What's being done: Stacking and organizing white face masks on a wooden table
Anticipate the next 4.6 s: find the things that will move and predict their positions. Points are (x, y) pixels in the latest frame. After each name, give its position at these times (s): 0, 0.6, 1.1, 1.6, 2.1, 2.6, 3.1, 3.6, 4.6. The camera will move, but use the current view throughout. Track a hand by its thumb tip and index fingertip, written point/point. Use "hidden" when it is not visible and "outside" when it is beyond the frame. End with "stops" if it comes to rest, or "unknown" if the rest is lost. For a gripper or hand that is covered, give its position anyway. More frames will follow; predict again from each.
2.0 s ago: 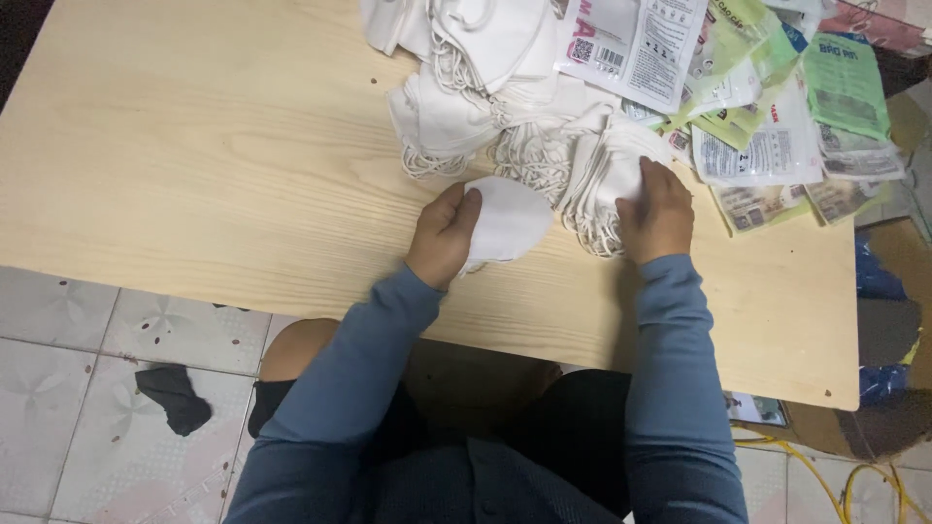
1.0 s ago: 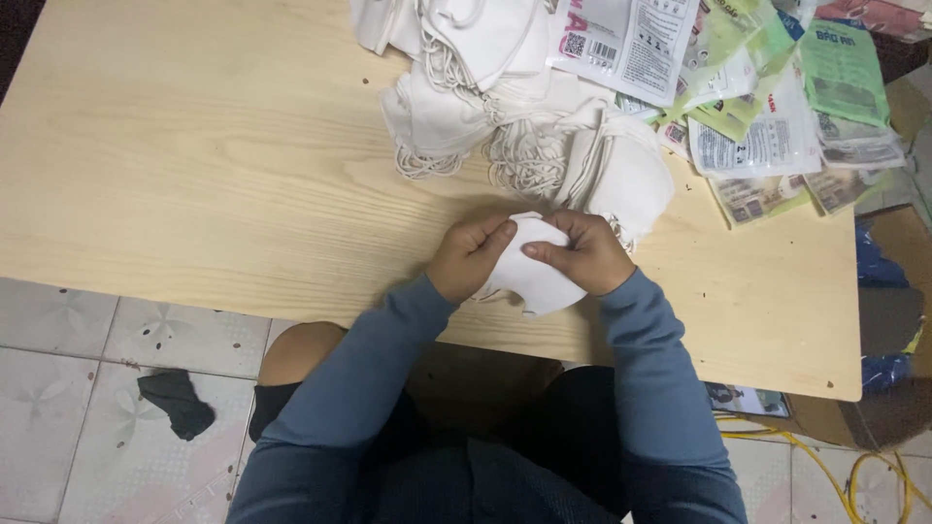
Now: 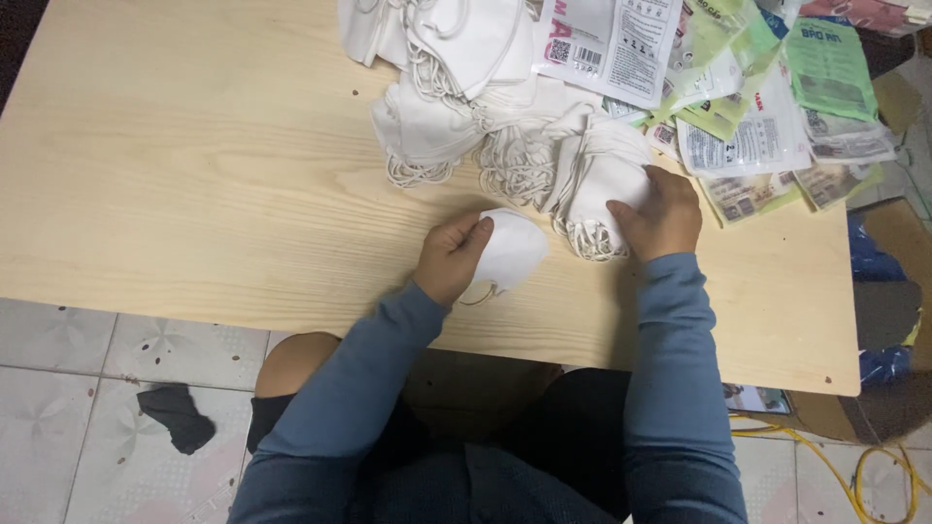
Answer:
stack of white face masks: (507, 250) (502, 243) (494, 257) (513, 254) (505, 249) (487, 251) (504, 249) (498, 251) (511, 251)
white face mask: (612, 186) (608, 188) (534, 256) hidden hidden hidden hidden hidden hidden
white face mask: hidden hidden hidden (618, 165) (605, 197) (533, 247) (513, 245) hidden hidden
left hand: (485, 221)/(500, 216) (478, 215)/(493, 210) (483, 219)/(500, 217) (487, 218)/(504, 228) (476, 210)/(491, 206) (467, 204)/(481, 201) (470, 201)/(491, 212) (471, 199)/(492, 207) (489, 217)/(499, 221)
right hand: (609, 205)/(649, 168) (623, 187)/(634, 165) (547, 234)/(549, 230) (598, 188)/(602, 186) (615, 193)/(636, 173) (553, 222)/(564, 205) (523, 224)/(535, 209) (515, 223)/(528, 207) (606, 182)/(606, 184)

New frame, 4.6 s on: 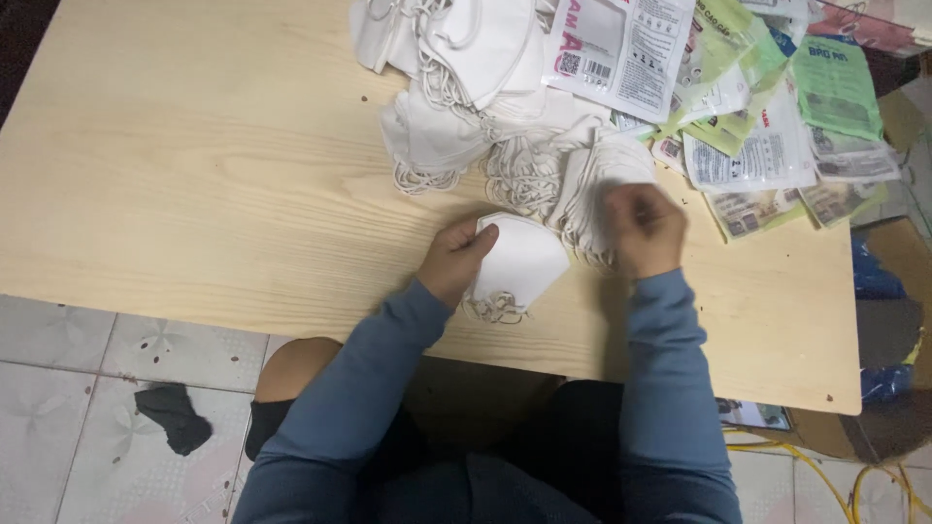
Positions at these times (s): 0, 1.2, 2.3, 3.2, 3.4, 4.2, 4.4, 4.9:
stack of white face masks: (517, 261) (506, 272) (511, 257) (517, 258) (516, 257) (495, 262) stops
white face mask: (620, 178) (541, 266) hidden hidden hidden hidden hidden hidden
white face mask: hidden (627, 194) (518, 254) hidden hidden hidden hidden hidden
white face mask: hidden hidden (629, 190) (622, 184) (621, 185) (544, 260) (534, 262) (548, 258)
left hand: (496, 226)/(505, 230) (505, 230)/(520, 228) (485, 212)/(494, 197) (492, 228)/(511, 219) (491, 232)/(511, 222) (483, 206)/(498, 213) (500, 227)/(506, 227) (490, 217)/(495, 216)
right hand: (614, 194)/(613, 196) (537, 264)/(547, 248) (538, 248)/(547, 238) (609, 213)/(649, 181) (615, 213)/(648, 193) (560, 236)/(570, 216) (545, 234)/(554, 223) (568, 225)/(575, 220)

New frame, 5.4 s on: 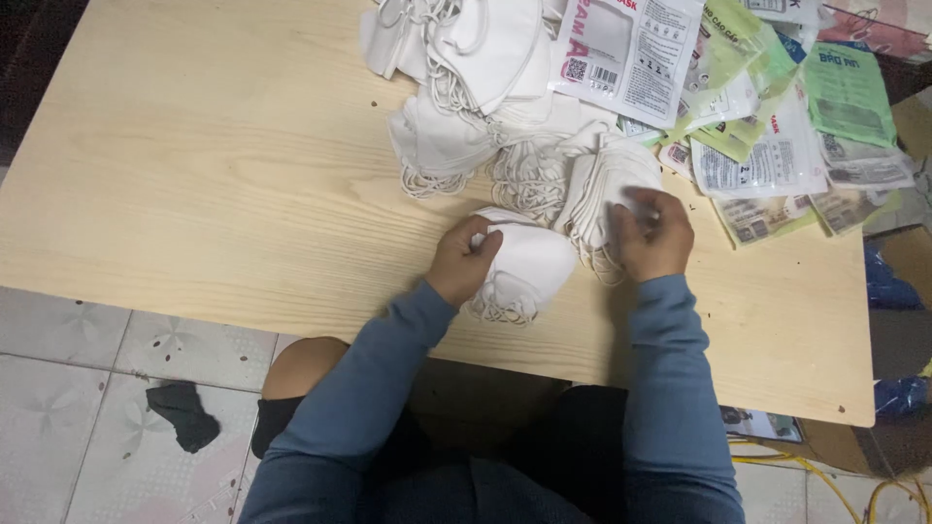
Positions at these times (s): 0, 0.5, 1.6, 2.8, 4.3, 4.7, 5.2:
stack of white face masks: (524, 265) (521, 260) (510, 271) (519, 264) (519, 265) (503, 268) (509, 272)
white face mask: (629, 183) (625, 192) (546, 267) hidden hidden hidden hidden
white face mask: hidden hidden (627, 181) (613, 215) hidden hidden hidden
white face mask: hidden hidden hidden hidden (604, 211) (565, 250) (532, 266)
left hand: (495, 233)/(495, 234) (482, 224)/(491, 221) (504, 224)/(516, 223) (492, 222)/(506, 217) (490, 224)/(500, 214) (483, 230)/(493, 224) (494, 224)/(502, 221)
right hand: (615, 208)/(633, 195) (623, 212)/(652, 185) (612, 205)/(619, 198) (639, 199)/(656, 201) (646, 200)/(651, 199) (597, 223)/(598, 222) (554, 239)/(562, 238)

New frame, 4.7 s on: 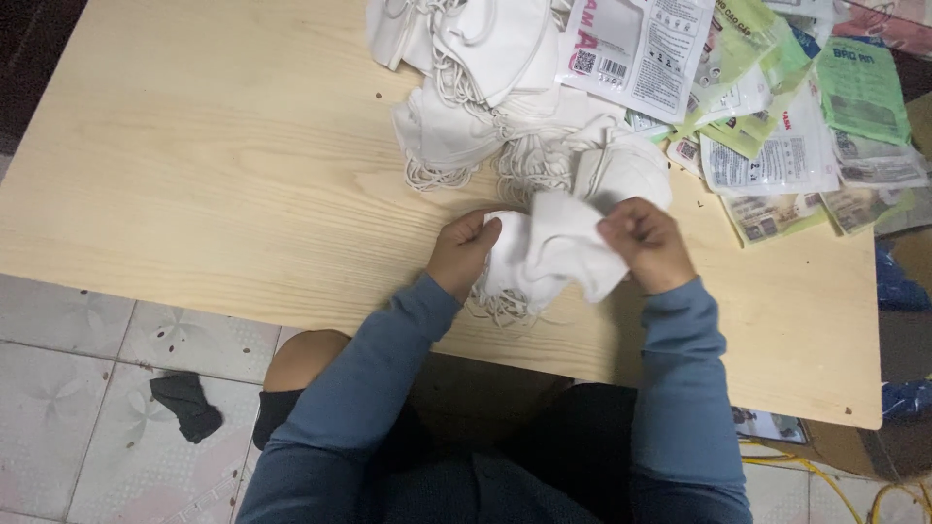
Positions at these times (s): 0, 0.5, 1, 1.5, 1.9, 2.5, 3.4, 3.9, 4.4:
stack of white face masks: (508, 265) (515, 269) (525, 270) (512, 271) (526, 274) (537, 265) (523, 269) (535, 274) (527, 274)
white face mask: (572, 247) (538, 263) hidden hidden hidden hidden hidden hidden hidden
white face mask: hidden (631, 183) (620, 198) (583, 249) (531, 273) hidden hidden hidden hidden
white face mask: hidden hidden hidden hidden (624, 178) (620, 184) (548, 257) (562, 270) hidden
left hand: (489, 226)/(499, 220) (500, 220)/(508, 217) (495, 231)/(501, 214) (509, 222)/(512, 219) (504, 229)/(510, 227) (507, 218)/(525, 212) (506, 217)/(518, 214) (511, 225)/(521, 219) (502, 224)/(515, 218)
right hand: (605, 220)/(606, 219) (561, 236)/(569, 235) (619, 214)/(655, 184) (609, 217)/(612, 211) (629, 194)/(638, 182) (645, 194)/(664, 186) (566, 228)/(573, 221) (627, 192)/(657, 171) (611, 208)/(641, 184)

